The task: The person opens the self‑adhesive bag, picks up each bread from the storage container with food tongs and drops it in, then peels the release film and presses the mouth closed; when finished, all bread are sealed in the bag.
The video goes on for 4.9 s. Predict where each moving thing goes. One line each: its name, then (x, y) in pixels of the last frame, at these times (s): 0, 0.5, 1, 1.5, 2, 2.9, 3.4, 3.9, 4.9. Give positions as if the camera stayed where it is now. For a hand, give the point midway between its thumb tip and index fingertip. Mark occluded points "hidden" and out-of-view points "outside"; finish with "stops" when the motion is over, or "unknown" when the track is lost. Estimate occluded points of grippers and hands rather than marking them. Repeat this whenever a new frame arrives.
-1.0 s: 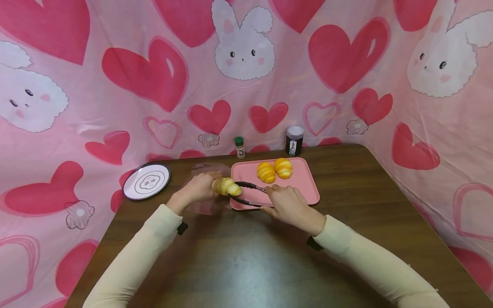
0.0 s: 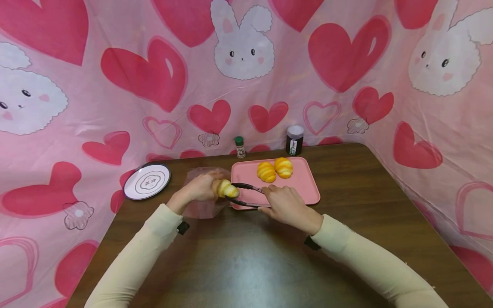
clear plastic bag: (205, 193) (204, 193) (205, 198) (209, 200) (209, 202) (210, 201) (216, 199) stops
pale yellow croissant: (226, 189) (227, 189) (226, 192) (225, 191) (227, 192) (230, 193) (219, 187) (208, 181) (208, 182)
left hand: (220, 188) (219, 190) (226, 186) (231, 187) (227, 187) (228, 187) (237, 190) (237, 187) (240, 187)

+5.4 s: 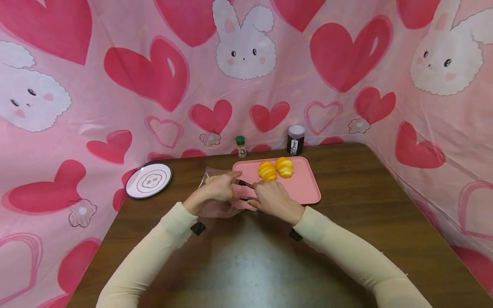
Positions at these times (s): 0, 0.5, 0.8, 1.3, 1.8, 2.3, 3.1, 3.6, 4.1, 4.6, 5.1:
clear plastic bag: (218, 198) (216, 199) (215, 198) (210, 193) stops
black-tipped food tongs: (250, 192) (252, 192) (254, 190) (263, 187) (282, 179) (285, 180) (284, 181) (282, 180) (282, 178) (276, 184) (269, 188)
pale yellow croissant: (210, 181) (214, 181) (217, 182) (220, 183) (216, 184) (215, 184) (216, 183) (217, 183) hidden hidden hidden
golden striped croissant: (267, 172) (267, 172) (267, 172) (267, 172) (267, 172) (267, 172) (266, 170) (265, 170) (256, 169) (244, 177) (235, 184)
left hand: (239, 187) (234, 183) (229, 188) (218, 182) (217, 181) (219, 180) (220, 177) (220, 181) (221, 177) stops
right hand: (252, 199) (255, 198) (258, 197) (271, 195) (290, 190) (294, 192) (291, 193) (291, 190) (292, 185) (287, 189) (281, 192)

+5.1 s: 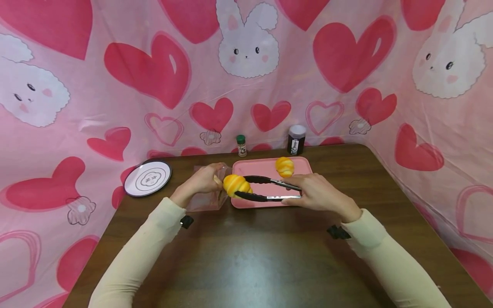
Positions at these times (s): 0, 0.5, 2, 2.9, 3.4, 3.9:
black-tipped food tongs: (270, 190) (265, 187) (259, 192) stops
left hand: (222, 177) (224, 179) (226, 180) (221, 190) (225, 181) (227, 182)
right hand: (283, 194) (276, 191) (269, 197) (267, 198) stops

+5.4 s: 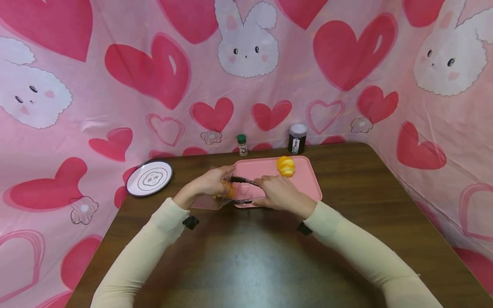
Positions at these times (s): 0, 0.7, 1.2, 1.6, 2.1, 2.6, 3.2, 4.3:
clear plastic bag: (212, 194) (211, 197) (217, 195) (220, 195) (222, 195) (221, 194) (222, 194) (221, 189)
black-tipped food tongs: (250, 192) (253, 192) (249, 192) (249, 192) (248, 192) (245, 189) (254, 187) (294, 173)
golden striped croissant: (228, 191) (231, 191) (218, 197) (217, 198) (218, 199) (217, 198) (215, 196) (214, 193)
right hand: (253, 194) (261, 197) (253, 197) (251, 197) (252, 198) (246, 193) (258, 190) (302, 181)

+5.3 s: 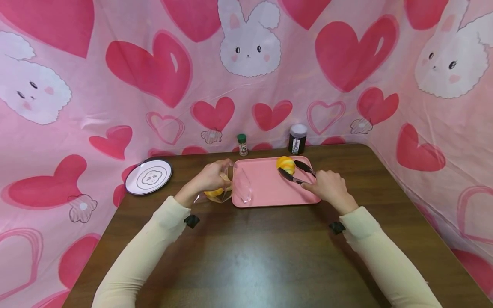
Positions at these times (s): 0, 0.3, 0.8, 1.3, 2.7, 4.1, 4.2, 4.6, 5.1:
black-tipped food tongs: (302, 176) (304, 176) (301, 174) (293, 175) (282, 190) (270, 189) (268, 189) (269, 188) (261, 188)
golden striped croissant: (286, 165) (286, 165) (278, 163) (260, 163) (249, 184) (241, 183) (240, 183) (242, 181) (237, 182)
right hand: (312, 189) (314, 187) (312, 183) (304, 183) (295, 194) (282, 195) (280, 194) (280, 195) (272, 198)

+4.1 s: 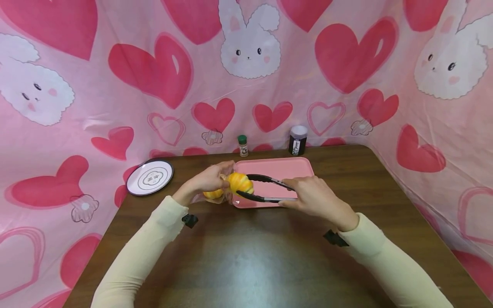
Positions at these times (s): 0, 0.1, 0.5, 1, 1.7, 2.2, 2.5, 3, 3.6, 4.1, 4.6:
black-tipped food tongs: (270, 190) (267, 190) (269, 188) (261, 188) (258, 187) (259, 186) (259, 186) (254, 184) stops
golden striped croissant: (240, 183) (239, 183) (242, 181) (236, 182) (234, 182) (234, 180) (234, 180) (232, 180) (231, 178) stops
left hand: (231, 174) (231, 175) (231, 175) (235, 178) (238, 182) (233, 176) (234, 176) (238, 179) (235, 177) stops
right hand: (281, 195) (279, 195) (279, 195) (271, 198) (267, 198) (270, 196) (270, 194) (264, 192) (263, 192) (269, 194) (267, 191)

